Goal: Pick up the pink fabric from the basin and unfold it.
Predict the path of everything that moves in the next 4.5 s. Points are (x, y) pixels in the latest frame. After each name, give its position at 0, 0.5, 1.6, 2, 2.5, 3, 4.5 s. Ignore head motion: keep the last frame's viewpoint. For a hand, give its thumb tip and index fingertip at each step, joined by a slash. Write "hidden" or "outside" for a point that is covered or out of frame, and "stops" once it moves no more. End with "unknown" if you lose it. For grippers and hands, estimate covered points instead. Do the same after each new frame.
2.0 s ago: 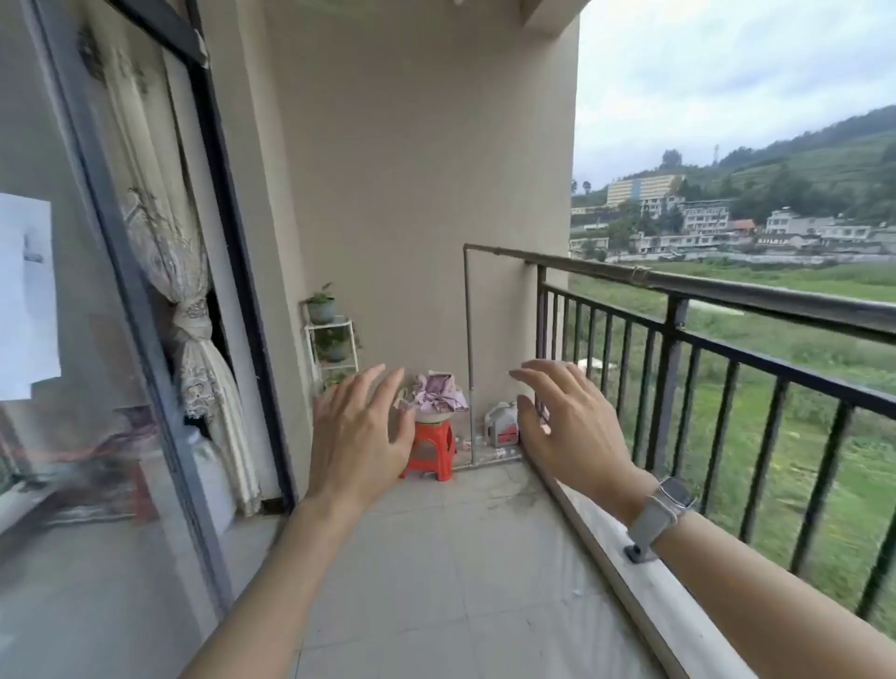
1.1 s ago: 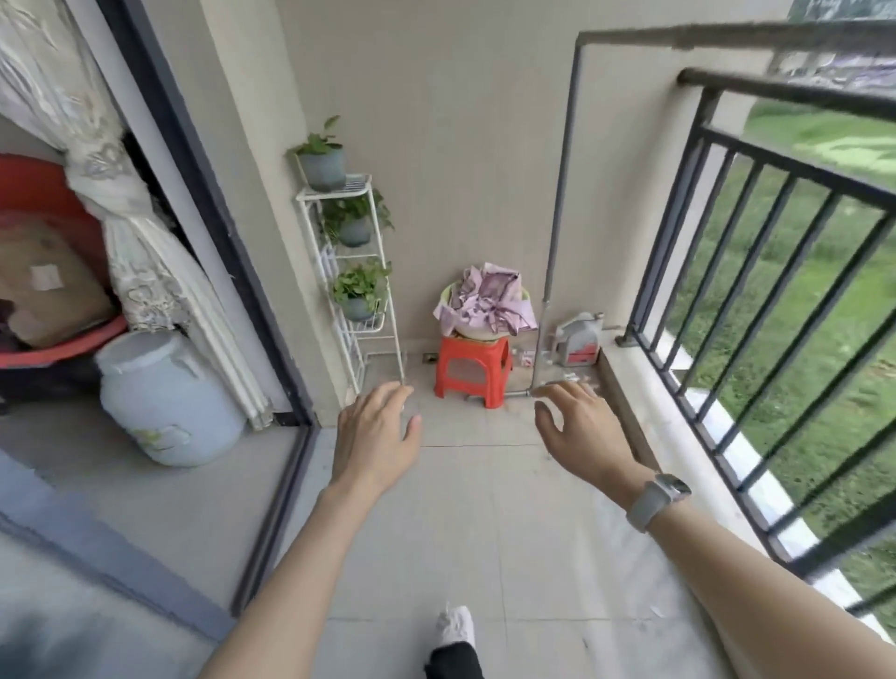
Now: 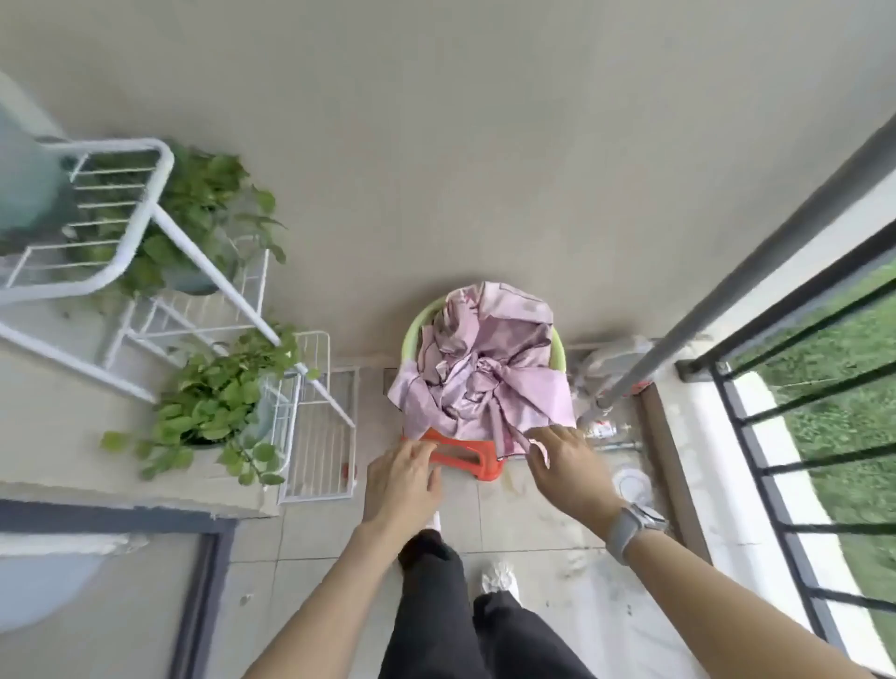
pink patterned fabric sheet: (484, 367) (485, 360) (485, 360) (485, 359) (502, 281) outside outside
left hand: (435, 466)/(435, 441) (459, 339)/(449, 317) (461, 328)/(460, 297) (481, 322)/(479, 292) (525, 191)/(538, 187) unknown
right hand: (533, 447)/(527, 439) (506, 342)/(515, 323) (517, 318)/(530, 293) (530, 311)/(528, 310) (586, 158)/(572, 158) unknown

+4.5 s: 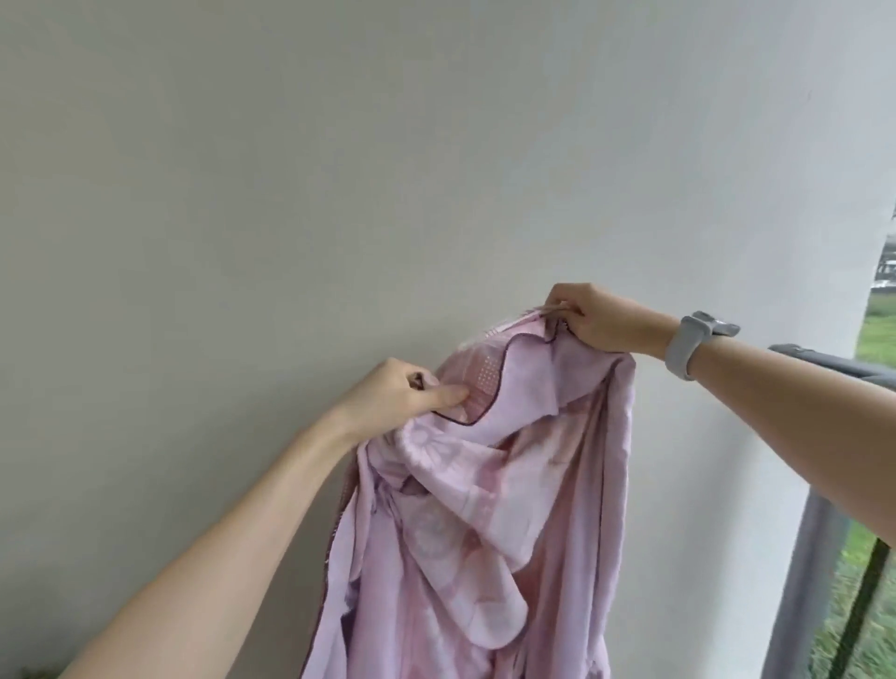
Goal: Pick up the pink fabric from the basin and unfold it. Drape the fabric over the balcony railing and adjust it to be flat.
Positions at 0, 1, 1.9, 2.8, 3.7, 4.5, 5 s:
pink patterned fabric sheet: (483, 511) (534, 456) (463, 492) (490, 569) (671, 311) outside outside
left hand: (468, 390)/(459, 410) (541, 266)/(535, 279) (379, 285)/(384, 296) (397, 362)/(404, 372) (616, 84)/(588, 103) unknown
right hand: (561, 308)/(547, 316) (542, 229)/(552, 212) (555, 362)/(561, 379) (604, 485)/(617, 493) outside unknown

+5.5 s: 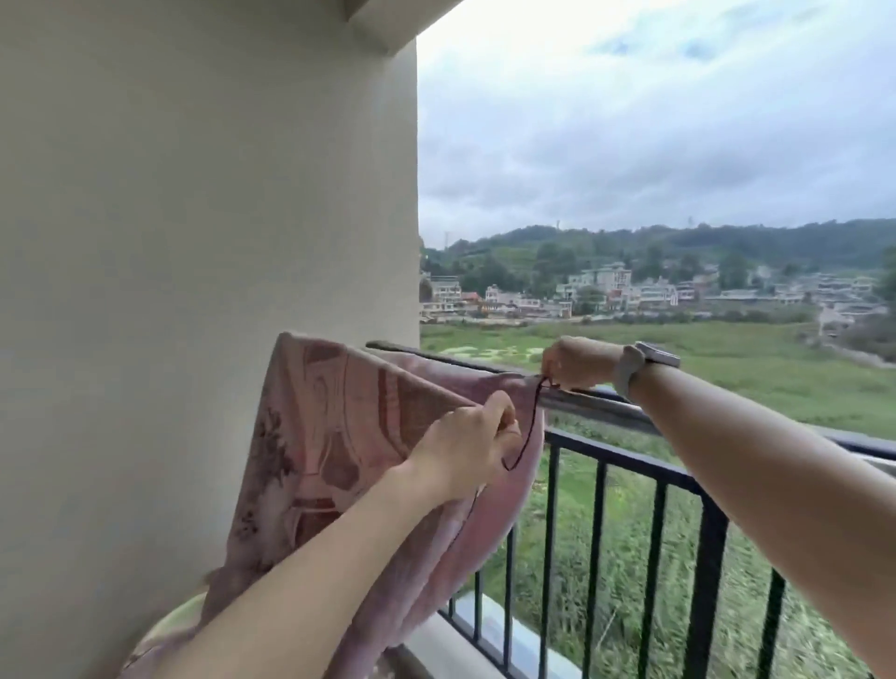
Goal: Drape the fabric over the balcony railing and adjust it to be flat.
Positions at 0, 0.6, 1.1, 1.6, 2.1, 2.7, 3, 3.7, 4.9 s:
pink patterned fabric sheet: (367, 476) (409, 526) (409, 526) (391, 466) (406, 466) (448, 415) (474, 395) (510, 476) (431, 477)
left hand: (517, 427)/(508, 426) (338, 465)/(344, 456) (204, 415)/(213, 411) (248, 376)/(254, 372) (258, 357)/(251, 369) (302, 266)/(313, 273) (334, 241)/(345, 249) (453, 351)/(461, 357) (279, 337)/(279, 336)
right hand: (553, 371)/(550, 378) (430, 416)/(423, 407) (292, 389)/(292, 384) (290, 353)/(287, 342) (302, 331)/(300, 331) (360, 275)/(368, 278) (415, 249)/(424, 250) (526, 319)/(539, 326) (310, 328)/(314, 332)

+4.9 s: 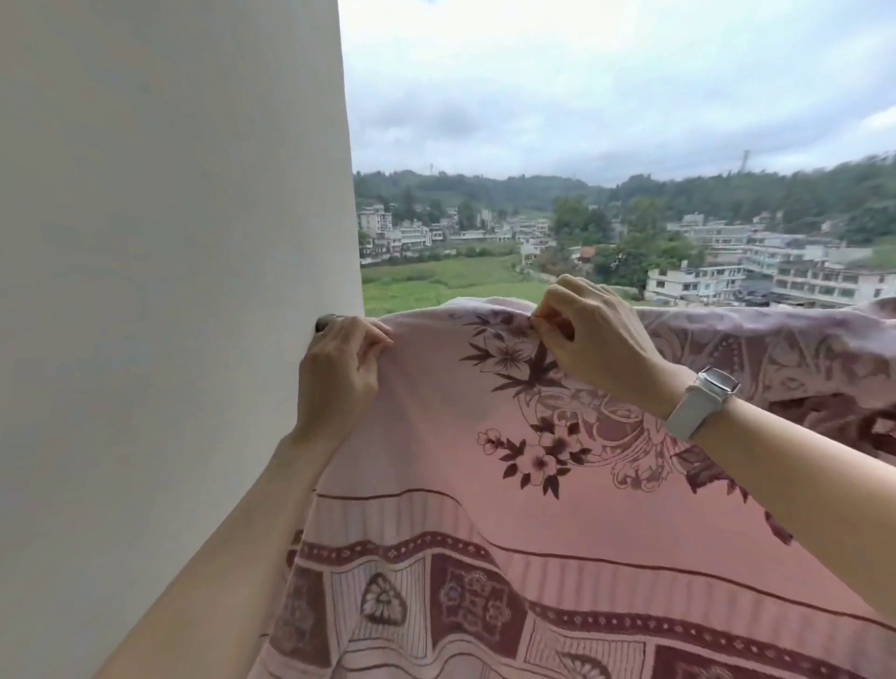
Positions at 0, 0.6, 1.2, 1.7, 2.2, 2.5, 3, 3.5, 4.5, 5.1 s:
pink patterned fabric sheet: (574, 497) (550, 501) (496, 512) (525, 495) (522, 466) (574, 454) (712, 378) (693, 452) (601, 521) (539, 497)
left hand: (377, 344)/(383, 342) (390, 324)/(393, 317) (294, 369)/(306, 375) (378, 314)/(374, 317) (275, 315)/(266, 307) (474, 291)/(465, 259) (736, 173)/(741, 182) (648, 304)/(627, 324) (471, 326)/(445, 332) (243, 328)/(248, 318)
right hand: (536, 311)/(543, 318) (488, 320)/(519, 311) (381, 389)/(377, 392) (454, 330)/(464, 327) (595, 257)/(584, 257) (653, 238)/(644, 236) outside (781, 263)/(746, 244) (553, 323)/(550, 297) (565, 326)/(559, 320)

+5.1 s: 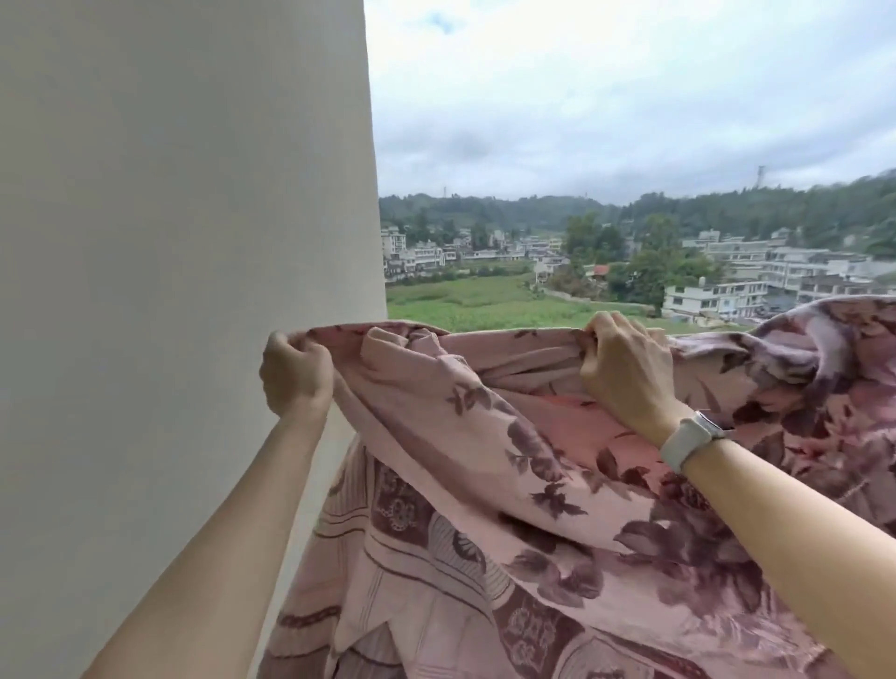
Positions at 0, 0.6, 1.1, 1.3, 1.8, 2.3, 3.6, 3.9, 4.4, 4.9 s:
pink patterned fabric sheet: (574, 504) (550, 492) (509, 545) (532, 543) (552, 455) (744, 449) outside outside outside outside
left hand: (301, 346)/(303, 338) (393, 310)/(388, 316) (292, 427)/(276, 400) (394, 408)/(376, 376) (412, 292)/(411, 306) (759, 279)/(724, 287) outside outside outside outside
right hand: (594, 343)/(588, 337) (481, 339)/(481, 346) (482, 341)/(481, 341) (486, 343)/(485, 345) (540, 256)/(539, 260) (850, 260)/(845, 260) outside outside outside outside

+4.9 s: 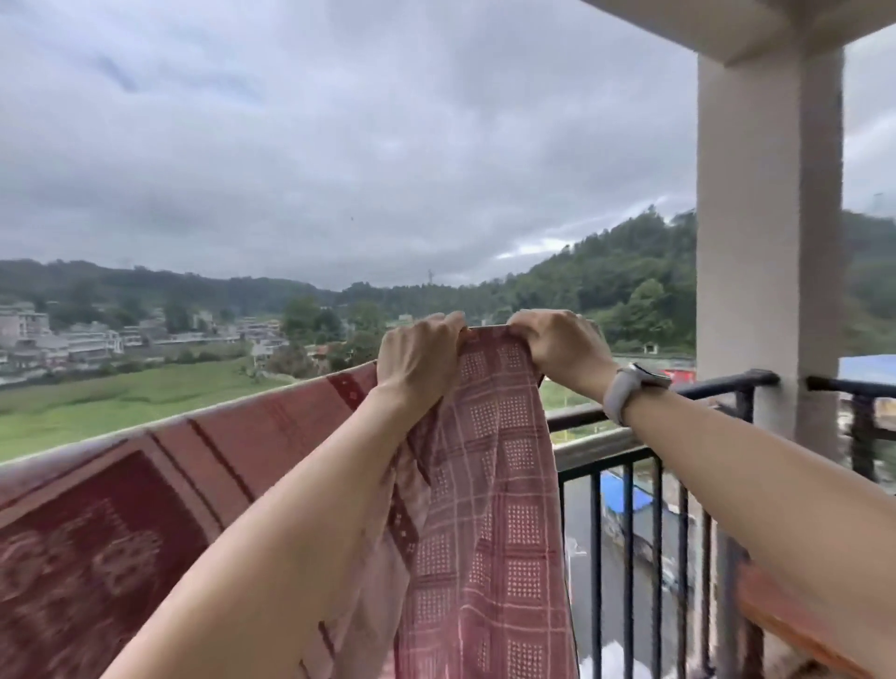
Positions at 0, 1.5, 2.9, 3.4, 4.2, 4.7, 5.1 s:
pink patterned fabric sheet: (350, 511) (672, 642) (815, 498) (828, 489) (781, 469) (798, 485) (756, 611)
left hand: (449, 327)/(449, 330) (658, 415)/(629, 418) (745, 421)/(723, 419) (743, 395)/(752, 397) (698, 380)/(697, 361) (721, 399)/(706, 389) (698, 483)/(661, 470)
right hand: (508, 323)/(504, 338) (681, 415)/(658, 414) (730, 388)/(713, 396) (692, 408)/(695, 405) (653, 358)/(653, 357) (677, 376)/(680, 396) (716, 445)/(680, 436)

